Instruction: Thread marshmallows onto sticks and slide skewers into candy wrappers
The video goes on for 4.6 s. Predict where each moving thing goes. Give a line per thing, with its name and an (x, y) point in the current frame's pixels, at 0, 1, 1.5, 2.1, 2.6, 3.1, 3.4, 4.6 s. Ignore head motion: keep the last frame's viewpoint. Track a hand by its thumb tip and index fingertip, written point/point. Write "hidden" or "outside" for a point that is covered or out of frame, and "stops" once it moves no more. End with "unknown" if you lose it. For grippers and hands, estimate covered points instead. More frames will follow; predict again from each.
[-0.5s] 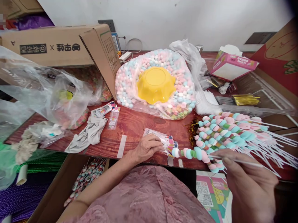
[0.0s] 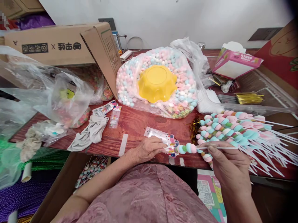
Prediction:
marshmallow skewer with green candy: (187, 149) (174, 133) (174, 131) (193, 126) (188, 136) (185, 143) (189, 148) (172, 142)
clear printed candy wrapper: (167, 146) (167, 135) (162, 133) (161, 137) (160, 139) (161, 144) (162, 145) (165, 143)
left hand: (164, 152)/(168, 148) (177, 148)/(180, 126) (160, 134)/(160, 134) (159, 136)/(158, 136) (158, 139)/(159, 139) (158, 146)/(158, 145) (160, 147)/(157, 149) (169, 155)/(170, 142)
right hand: (210, 146)/(211, 145) (179, 136)/(173, 137) (184, 129)/(178, 133) (221, 124)/(221, 125) (209, 136)/(211, 134) (208, 142)/(210, 141) (212, 148)/(213, 149) (176, 141)/(170, 142)

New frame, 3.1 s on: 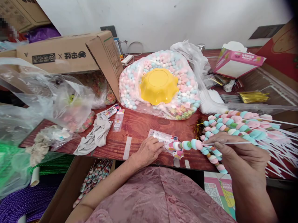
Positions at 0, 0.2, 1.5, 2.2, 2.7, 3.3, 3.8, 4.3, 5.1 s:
marshmallow skewer with green candy: (190, 145) (195, 150) (177, 144) (181, 138) (212, 141) (205, 144) hidden hidden (183, 150)
clear printed candy wrapper: (165, 146) (166, 147) (170, 146) (168, 144) (168, 147) (168, 146) (166, 146) (167, 149) (171, 153)
left hand: (163, 149)/(163, 147) (164, 150)/(161, 152) (175, 157)/(175, 144) (168, 151)/(169, 151) (167, 147)/(164, 147) (169, 152)/(164, 152) (166, 150)/(159, 150) (168, 152)/(160, 152) (174, 159)/(177, 154)
right hand: (214, 144)/(215, 143) (218, 149)/(219, 151) (181, 144)/(174, 144) (192, 145)/(182, 146) (253, 149)/(247, 148) (234, 148)/(236, 149) unknown

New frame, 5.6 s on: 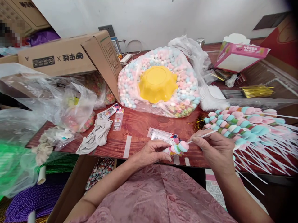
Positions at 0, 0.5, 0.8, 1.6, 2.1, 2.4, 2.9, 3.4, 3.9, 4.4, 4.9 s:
marshmallow skewer with green candy: (178, 148) (180, 146) (177, 143) (168, 147) (163, 149) (168, 146) (164, 146) (161, 144) (158, 144) (163, 143) (155, 150)
clear printed candy wrapper: (169, 151) (169, 151) (167, 149) (161, 150) (159, 150) (157, 150) (154, 150) (156, 149) (156, 149) (156, 148) (156, 151)
left hand: (173, 160)/(174, 151) (173, 158)/(175, 148) (176, 160)/(178, 149) (175, 162)/(168, 154) (170, 156)/(165, 152) (170, 164)/(165, 143) (163, 169)/(162, 158) (167, 160)/(164, 152) (169, 164)/(168, 154) (168, 161)/(165, 153) (170, 163)/(167, 156)
right hand: (194, 137)/(194, 139) (192, 134)/(194, 136) (188, 131)/(190, 135) (175, 138)/(178, 141) (175, 140)/(177, 141) (185, 137)/(188, 138) (183, 136)/(185, 135) (171, 129)/(173, 131) (162, 132)/(164, 136) (175, 132)/(175, 132) (160, 141)/(159, 141)

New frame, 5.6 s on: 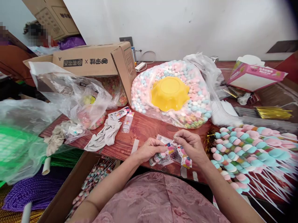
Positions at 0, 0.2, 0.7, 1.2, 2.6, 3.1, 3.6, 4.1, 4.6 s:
marshmallow skewer with green candy: (164, 153) (160, 148) (162, 151) (153, 158) (154, 156) (156, 156) (170, 152) (170, 152) (168, 149)
clear printed candy wrapper: (163, 155) (159, 151) (162, 155) (152, 160) (152, 159) (154, 159) (169, 155) (168, 154) (166, 153)
gold twist tie: hidden hidden hidden hidden hidden (210, 131) (195, 136) (182, 142) (173, 146)
left hand: (169, 148)/(166, 154) (166, 140)/(164, 148) (163, 138)/(163, 148) (167, 148)/(163, 154) (160, 149)/(159, 154) (162, 148)/(160, 152) (177, 142)/(178, 145) (176, 148)/(175, 153) (173, 149)/(175, 153)
right hand: (173, 137)/(174, 140) (173, 134)/(172, 131) (166, 140)/(163, 141) (170, 147)/(161, 146) (210, 134)/(206, 137) (212, 129)/(207, 132) (205, 135)/(202, 134) (185, 143)/(181, 143) (173, 146)/(173, 149)

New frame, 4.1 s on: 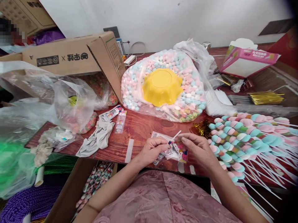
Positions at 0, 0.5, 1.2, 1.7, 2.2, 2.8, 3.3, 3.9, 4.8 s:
marshmallow skewer with green candy: (165, 151) (163, 148) (162, 148) (157, 150) (150, 168) (149, 176) (156, 154) (162, 146) hidden
clear printed candy wrapper: (163, 154) (161, 152) (160, 153) (157, 154) (147, 170) (145, 174) (154, 155) (161, 149) hidden
gold twist tie: (177, 139) (168, 144) (163, 140) (159, 142) (160, 159) (161, 181) (163, 151) (164, 127) hidden
left hand: (171, 147)/(170, 151) (167, 147)/(170, 152) (165, 144)/(167, 149) (160, 144)/(160, 152) (161, 163)/(159, 167) (160, 183)/(160, 183) (155, 154)/(151, 152) (157, 136)/(155, 122) (161, 163)/(162, 160)
right hand: (180, 140)/(176, 139) (168, 144)/(168, 147) (166, 142)/(163, 143) (162, 147)/(165, 146) (167, 161)/(162, 165) (172, 183)/(162, 180) (168, 155)/(167, 160) (162, 134)/(161, 138) (173, 152)/(166, 155)

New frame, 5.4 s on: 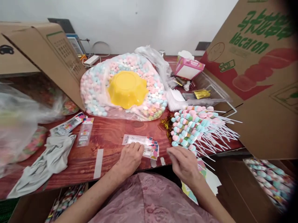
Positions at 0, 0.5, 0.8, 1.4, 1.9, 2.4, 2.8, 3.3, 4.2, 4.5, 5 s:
marshmallow skewer with orange candy: hidden hidden hidden hidden (164, 144) (165, 147) (172, 147) (167, 151) (171, 154) (169, 150) (161, 157)
clear printed candy wrapper: (141, 147) (141, 147) (141, 147) (143, 150) (142, 150) (143, 151) (144, 152) stops
left hand: (139, 149)/(142, 149) (135, 153)/(138, 156) (136, 150)/(139, 152) (138, 151)/(138, 154) (139, 150)/(138, 151) (140, 152)/(140, 152) (139, 153)/(140, 154) (140, 153)/(140, 154) (139, 152)/(139, 155) (139, 152)/(137, 155) (142, 156)/(140, 158)
right hand: (175, 152)/(168, 150) (211, 119)/(211, 116) (220, 104)/(221, 108) unknown

